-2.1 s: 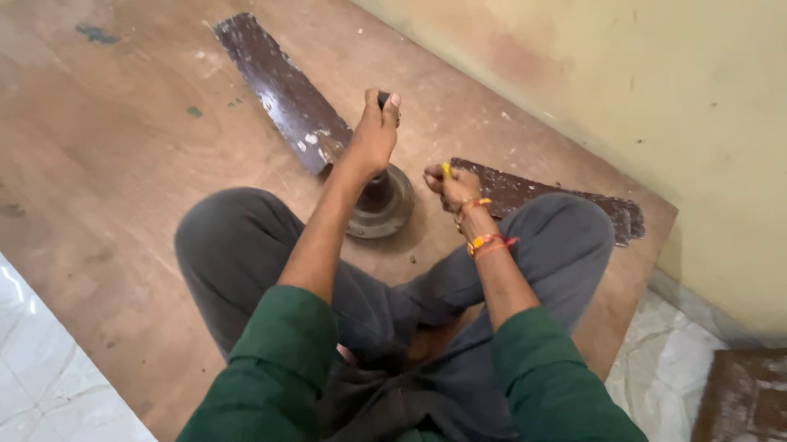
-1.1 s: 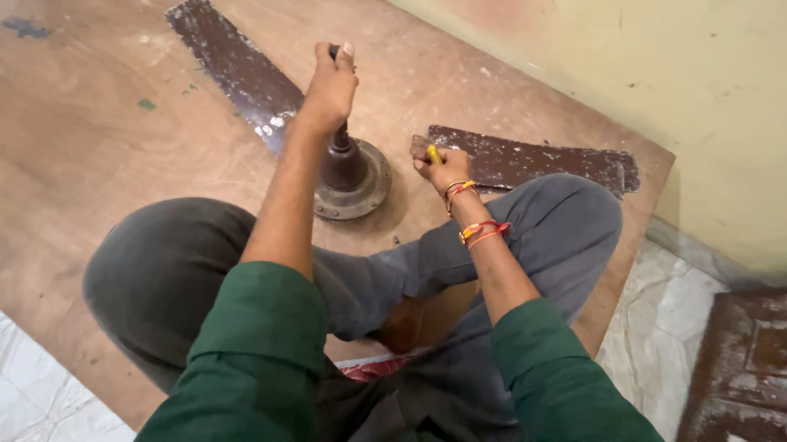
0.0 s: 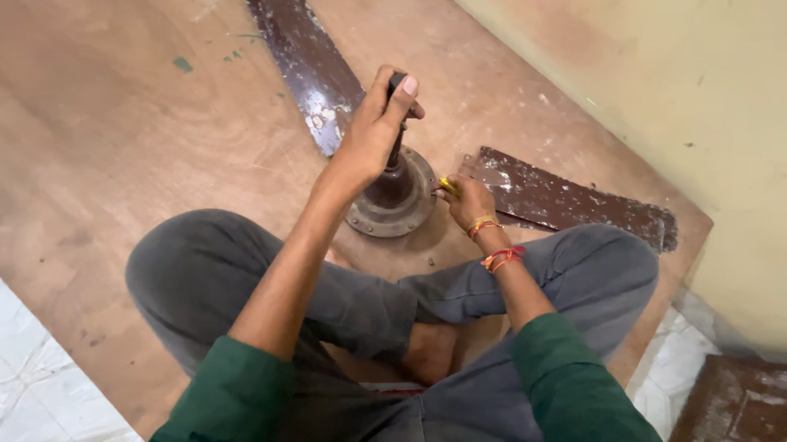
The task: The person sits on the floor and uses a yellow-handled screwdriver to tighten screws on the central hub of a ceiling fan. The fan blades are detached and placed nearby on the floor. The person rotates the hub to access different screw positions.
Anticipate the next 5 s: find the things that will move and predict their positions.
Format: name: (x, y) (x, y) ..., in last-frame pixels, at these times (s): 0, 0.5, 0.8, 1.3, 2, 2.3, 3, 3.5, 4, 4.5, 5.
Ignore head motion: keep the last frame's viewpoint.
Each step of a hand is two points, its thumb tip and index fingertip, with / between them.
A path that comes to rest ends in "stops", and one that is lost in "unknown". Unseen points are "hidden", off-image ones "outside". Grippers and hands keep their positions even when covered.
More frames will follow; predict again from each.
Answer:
brown ceiling fan hub with downrod and one blade: (389, 188) (383, 186) (384, 182) (389, 179) (393, 176) (394, 178) (395, 181) (393, 180) (396, 182) (400, 177) (403, 177)
yellow-handled screwdriver: (448, 187) (447, 184) (442, 185) (433, 186) (431, 187) (438, 190) (432, 189) (462, 193) (450, 200) (445, 201) (443, 202)
left hand: (412, 81)/(409, 96) (406, 74)/(407, 87) (415, 70)/(416, 84) (418, 68)/(418, 85) (424, 67)/(426, 85) (417, 66)/(423, 85) (418, 69)/(422, 88) (411, 70)/(416, 88) (418, 72)/(423, 90) (422, 76)/(426, 92) (443, 93)/(442, 106)
right hand: (438, 192)/(444, 186) (435, 190)/(443, 184) (435, 193)/(442, 188) (439, 193)/(438, 188) (442, 196)/(436, 187) (433, 193)/(442, 193) (429, 193)/(438, 189) (445, 179)/(445, 202) (432, 194)/(446, 197) (432, 201)/(443, 191) (431, 200)/(439, 201)

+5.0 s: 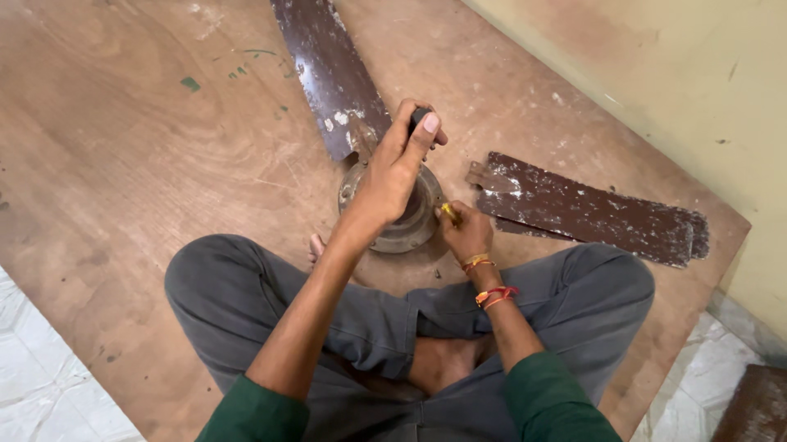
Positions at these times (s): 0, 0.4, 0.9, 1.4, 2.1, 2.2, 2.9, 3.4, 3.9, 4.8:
yellow-handled screwdriver: (449, 211) (449, 216) (449, 213) (446, 215) (451, 214) (450, 213) (449, 212) (447, 215) (448, 218) (431, 263)
right hand: (436, 210)/(444, 210) (440, 212)/(447, 208) (435, 211)/(454, 214) (433, 215)/(451, 211) (434, 210)/(454, 209) (436, 213)/(449, 208) (439, 209)/(452, 209) (441, 216)/(447, 208) (442, 215)/(451, 210) (436, 278)/(430, 261)

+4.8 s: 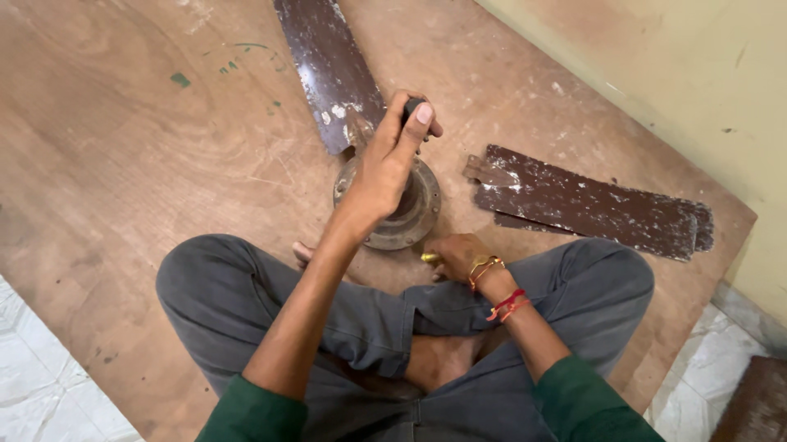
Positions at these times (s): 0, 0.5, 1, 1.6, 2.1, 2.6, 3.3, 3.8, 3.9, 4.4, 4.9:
brown ceiling fan hub with downrod and one blade: (391, 198) (390, 196) (382, 191) (374, 191) (372, 191) (375, 194) (376, 193) (374, 192) (375, 192) (384, 196) (393, 195)
yellow-handled screwdriver: (430, 258) (462, 217) (452, 183) (446, 188) (445, 186) (438, 189) (444, 192) (460, 181) (449, 189) (438, 190) (439, 194)
right hand: (436, 274)/(430, 256) (445, 227)/(448, 220) (438, 189)/(443, 181) (444, 192)/(447, 186) (434, 189)/(447, 188) (432, 189)/(445, 190) (441, 198)/(444, 188) (446, 178)/(455, 173) (437, 192)/(444, 184) (435, 192)/(443, 189) (436, 199)/(444, 192)

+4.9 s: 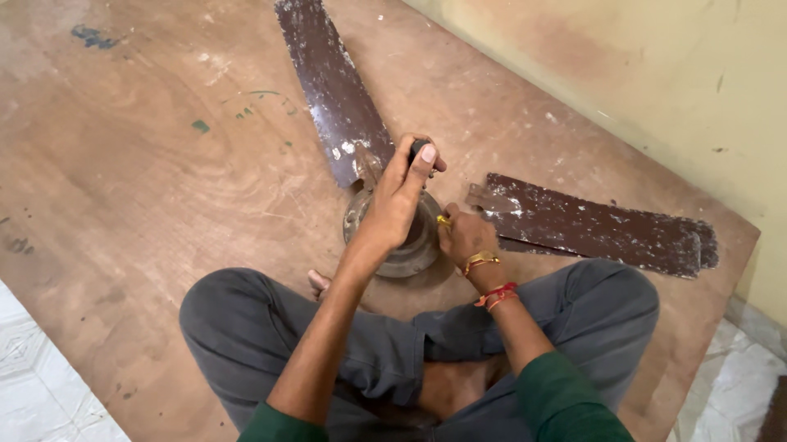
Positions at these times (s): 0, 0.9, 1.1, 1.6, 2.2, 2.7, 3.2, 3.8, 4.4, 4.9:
yellow-handled screwdriver: (443, 221) (444, 220) (447, 221) (444, 221) (449, 223) (446, 226) (450, 222) (447, 227) (481, 216) (464, 222)
right hand: (440, 226)/(447, 219) (439, 221)/(446, 220) (434, 217)/(453, 214) (437, 219)/(450, 220) (443, 223)/(454, 220) (445, 231)/(449, 221) (447, 225)/(452, 218) (445, 232)/(451, 223) (480, 209)/(476, 202) (473, 219)/(473, 203)

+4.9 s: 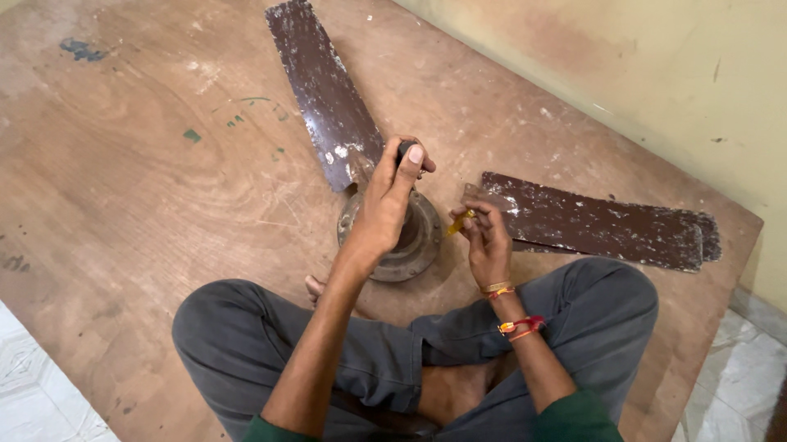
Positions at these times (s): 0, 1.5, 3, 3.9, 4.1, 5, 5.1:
yellow-handled screwdriver: (459, 222) (446, 233) (453, 221) (451, 220) stops
right hand: (468, 219)/(467, 203) (451, 225)/(449, 205) (462, 220)/(458, 201) (457, 214)/(460, 188) (452, 217)/(458, 191) (452, 220)/(455, 196) (449, 218)/(448, 202)

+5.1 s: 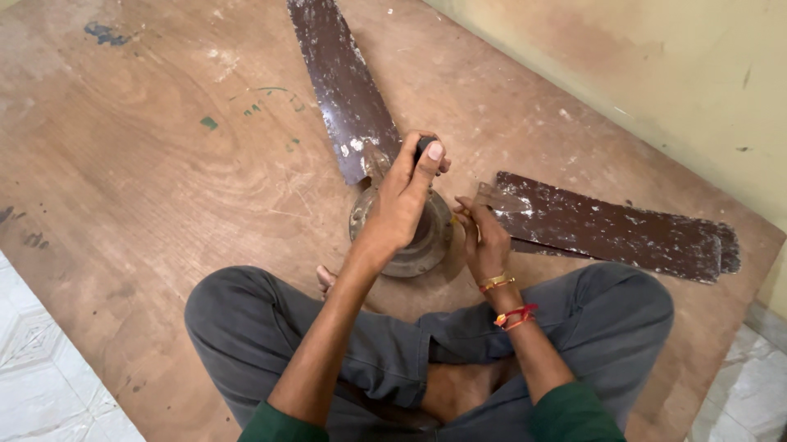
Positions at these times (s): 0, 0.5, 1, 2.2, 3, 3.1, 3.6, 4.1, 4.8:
brown ceiling fan hub with downrod and one blade: (402, 227) (401, 225) (407, 225) (410, 231) (407, 229) (405, 228) (391, 233) (382, 238) (383, 231)
yellow-handled screwdriver: (457, 217) (450, 222) (482, 242) (482, 246) (462, 251) (463, 252) (457, 271) (464, 221) (457, 222)
left hand: (434, 146)/(442, 154) (441, 146)/(442, 148) (398, 126)/(411, 144) (377, 129)/(414, 148) (408, 181)/(410, 160) (407, 179)/(409, 160) (402, 183)/(397, 160) (406, 193)/(405, 152) (418, 197)/(413, 155)
right hand: (461, 212)/(460, 196) (452, 206)/(464, 200) (491, 217)/(481, 231) (460, 233)/(459, 243) (446, 254)/(447, 259) (446, 255)/(446, 259) (452, 248)/(440, 257) (474, 218)/(479, 207) (470, 220)/(470, 206)

